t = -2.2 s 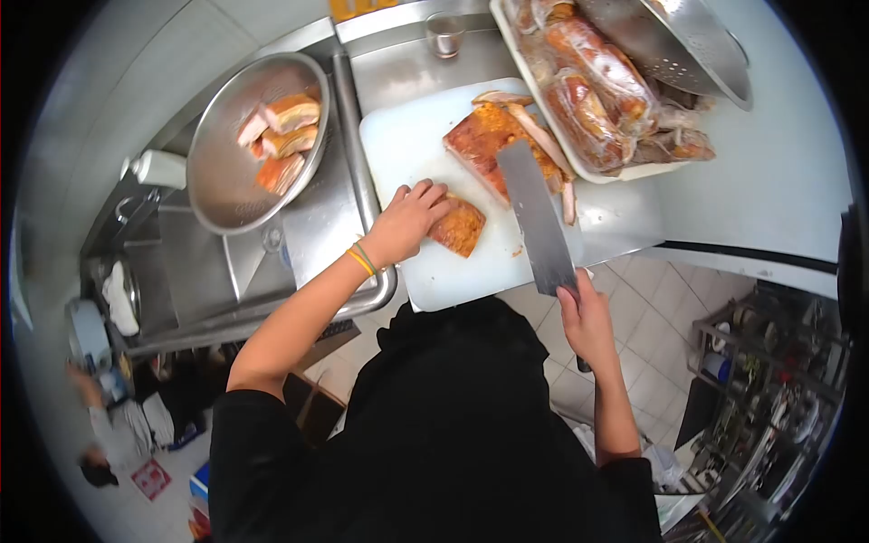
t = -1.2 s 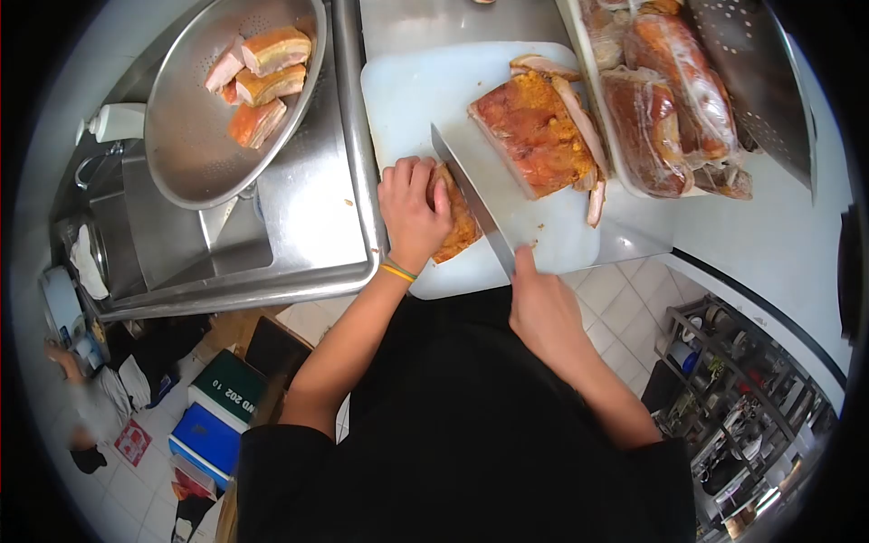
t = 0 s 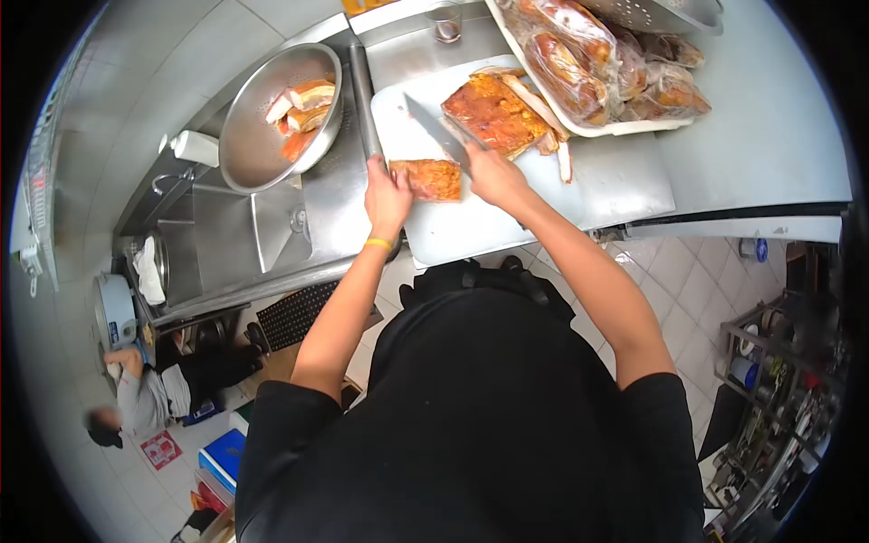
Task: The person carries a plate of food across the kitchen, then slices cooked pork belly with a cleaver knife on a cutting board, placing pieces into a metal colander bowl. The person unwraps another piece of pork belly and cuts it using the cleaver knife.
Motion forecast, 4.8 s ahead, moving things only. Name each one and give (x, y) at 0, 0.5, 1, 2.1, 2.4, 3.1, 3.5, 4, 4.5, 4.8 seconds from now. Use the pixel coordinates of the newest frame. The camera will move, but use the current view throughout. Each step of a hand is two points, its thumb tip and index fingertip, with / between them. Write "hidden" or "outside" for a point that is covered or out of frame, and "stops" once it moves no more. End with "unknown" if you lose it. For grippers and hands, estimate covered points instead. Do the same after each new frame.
steel cleaver: (437, 132) (446, 162) (422, 137) (465, 143) (433, 149) (425, 155) (431, 167) (421, 160) (469, 155) (460, 155)
small pork belly block: (426, 179) (437, 178) (441, 179) (420, 185) (427, 180) (419, 179) (423, 186) (428, 185) (443, 166) (266, 122)
left hand: (404, 171)/(385, 158) (440, 192)/(425, 171) (437, 192)/(426, 169) (409, 229)/(433, 196) (411, 158)/(405, 154) (424, 160)/(412, 155) (413, 165)/(407, 158) (414, 159)/(407, 152) (447, 167)/(418, 145) (273, 128)/(242, 114)
right hand: (481, 174)/(475, 152) (491, 222)/(487, 196) (461, 187)/(459, 170) (501, 191)/(505, 170) (479, 200)/(480, 181) (473, 199)/(476, 190) (482, 210)/(481, 199) (468, 210)/(464, 191) (503, 196)/(501, 173) (501, 199)/(497, 175)

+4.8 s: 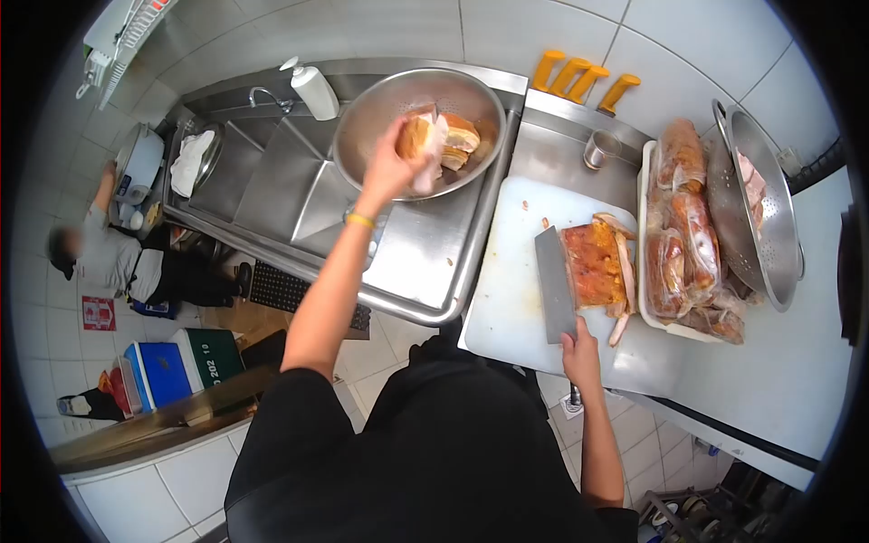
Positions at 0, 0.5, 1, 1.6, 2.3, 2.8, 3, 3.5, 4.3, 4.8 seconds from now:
steel cleaver: (555, 285) (541, 287) (531, 286) (561, 372) (611, 329) (712, 411) (660, 427) (628, 382) (555, 286) (547, 286)
small pork belly block: (422, 143) (409, 159) stops
pork belly slab: (593, 263) (593, 263) (593, 263) (593, 263) (593, 263) (593, 263) (600, 272) (561, 287) (542, 285) (543, 288)
pork belly trimmings: (560, 275) (560, 275) (560, 275) (558, 307) (603, 285) hidden hidden hidden hidden hidden
left hand: (428, 156)/(406, 117) (397, 160)/(385, 144) (436, 156)/(456, 138) (546, 304)/(563, 274) (606, 300)/(614, 254) (686, 222)/(717, 224) (576, 269)/(620, 274) (541, 310)/(567, 264) (474, 282)/(486, 269) (498, 308)/(524, 284)
right hand: (565, 339)/(572, 318) (545, 345)/(553, 325) (554, 359)/(553, 326) (552, 410)/(549, 410) (616, 391)/(620, 387) (675, 459)/(670, 460) (633, 470)/(628, 472) (607, 435)/(604, 437) (559, 358)/(568, 338) (546, 361)/(556, 343)

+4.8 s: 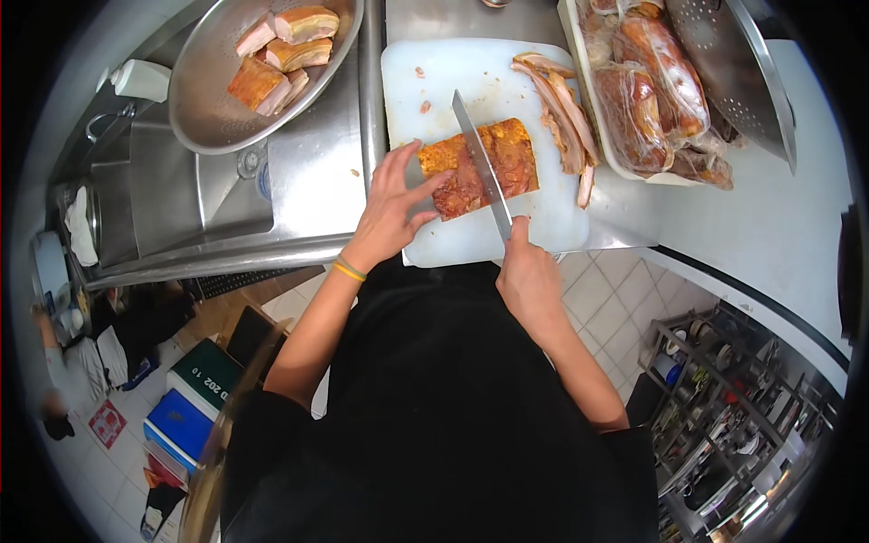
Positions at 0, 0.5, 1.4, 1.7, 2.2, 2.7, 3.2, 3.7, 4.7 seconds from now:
steel cleaver: (482, 166) (484, 162) (480, 159) (488, 174) (488, 176) (487, 165) (537, 165) (515, 170) (503, 127)
pork belly slab: (478, 170) (478, 168) (485, 168) (487, 167) (493, 175) (552, 153) stops
pork belly block: hidden hidden hidden hidden hidden hidden (494, 167) (483, 175) (469, 172)
left hand: (429, 215)/(450, 176) (439, 216)/(457, 176) (456, 152)/(456, 133) (456, 151)/(454, 129) (462, 154)/(461, 129) (516, 98)/(541, 79) (486, 190)/(474, 133) (482, 198)/(474, 151) (485, 176)/(468, 153)
right hand: (513, 261)/(518, 235) (517, 257)/(520, 229) (520, 246)/(522, 208) (529, 270)/(533, 225) (507, 274)/(517, 233) (503, 220)/(517, 198) (557, 228)/(566, 209) (552, 250)/(554, 215) (527, 186)/(534, 168)

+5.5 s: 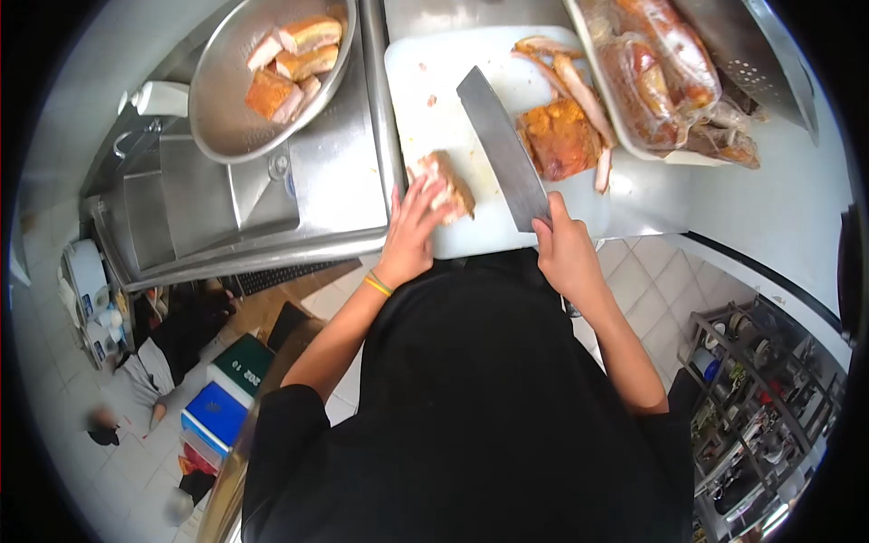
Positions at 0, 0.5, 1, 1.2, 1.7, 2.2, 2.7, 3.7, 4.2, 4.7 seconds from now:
steel cleaver: (504, 151) (462, 174) (452, 157) (458, 170) (454, 168) (509, 158) (602, 209) (624, 198) (559, 173) (529, 180)
pork belly slab: (558, 138) (558, 138) (558, 138) (558, 138) (558, 138) (558, 138) (558, 138) (572, 140) (509, 184) (494, 187)
pork belly block: (445, 186) (451, 196) (432, 199) (437, 204) (438, 199) (416, 147) (274, 62) stops
left hand: (420, 232)/(453, 205) (450, 175)/(445, 158) (453, 180)/(448, 156) (452, 178)/(445, 153) (452, 179)/(439, 154) (432, 172)/(399, 120) (482, 155)/(501, 106) (564, 175)/(573, 112) (513, 224)/(499, 147) (468, 204)/(481, 176)
right hand: (536, 224)/(545, 205) (513, 267)/(510, 245) (500, 244)/(502, 217) (506, 265)/(505, 229) (492, 248)/(496, 231) (538, 215)/(541, 192) (601, 282)/(608, 274) (628, 267)/(633, 263) (579, 255)/(587, 236) (555, 263)/(562, 244)

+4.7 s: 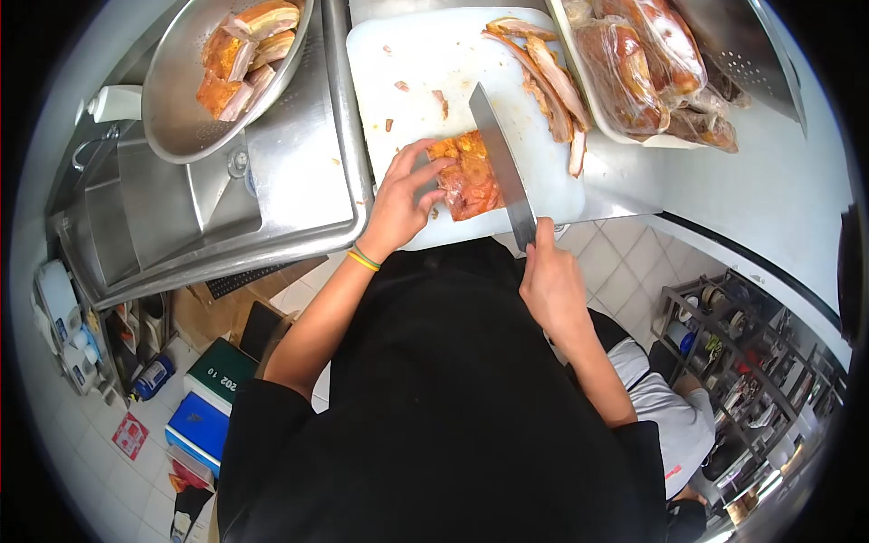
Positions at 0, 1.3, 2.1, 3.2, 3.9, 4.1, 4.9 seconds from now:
steel cleaver: (504, 167) (502, 165) (490, 146) (559, 136) (486, 140) (492, 152) (468, 119)
pork belly slab: (466, 175) (478, 173) (480, 177) (494, 152) (470, 154) stops
left hand: (439, 194)/(452, 164) (470, 155)/(467, 135) (474, 162)/(472, 139) (492, 175)/(472, 107) (466, 173)/(452, 136) stops
right hand: (535, 252)/(541, 233) (547, 260)/(546, 237) (529, 237)/(532, 204) (582, 203)/(589, 179) (541, 224)/(537, 189) (553, 243)/(548, 204) (516, 193)/(511, 161)

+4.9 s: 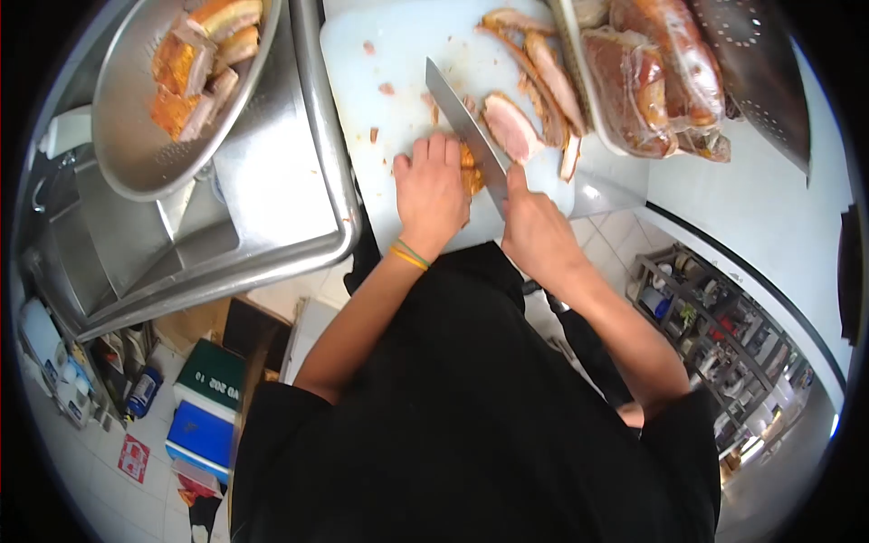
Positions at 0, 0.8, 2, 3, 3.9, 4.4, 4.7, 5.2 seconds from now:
steel cleaver: (467, 136) (517, 141) (457, 170) (442, 141) (459, 153) (526, 244) (518, 224) (656, 242)
pork belly slab: (462, 168) (409, 155) (434, 180) (422, 178) outside stops
pork belly trimmings: (511, 128) (511, 128) (511, 128) (511, 128) (511, 128) (514, 147) (509, 160) hidden
left hand: (457, 184)/(451, 149) (382, 128)/(406, 108) (435, 166)/(437, 148) (428, 175)/(375, 142) (179, 12)/outside (507, 158)/(541, 121) (509, 199)/(528, 154) unknown
right hand: (517, 217)/(513, 184) (540, 200)/(541, 166) (511, 273)/(514, 259) (478, 223)/(482, 195) (515, 244)/(516, 215) (518, 299)/(515, 290) (512, 270)/(507, 258) (636, 307)/(639, 289)

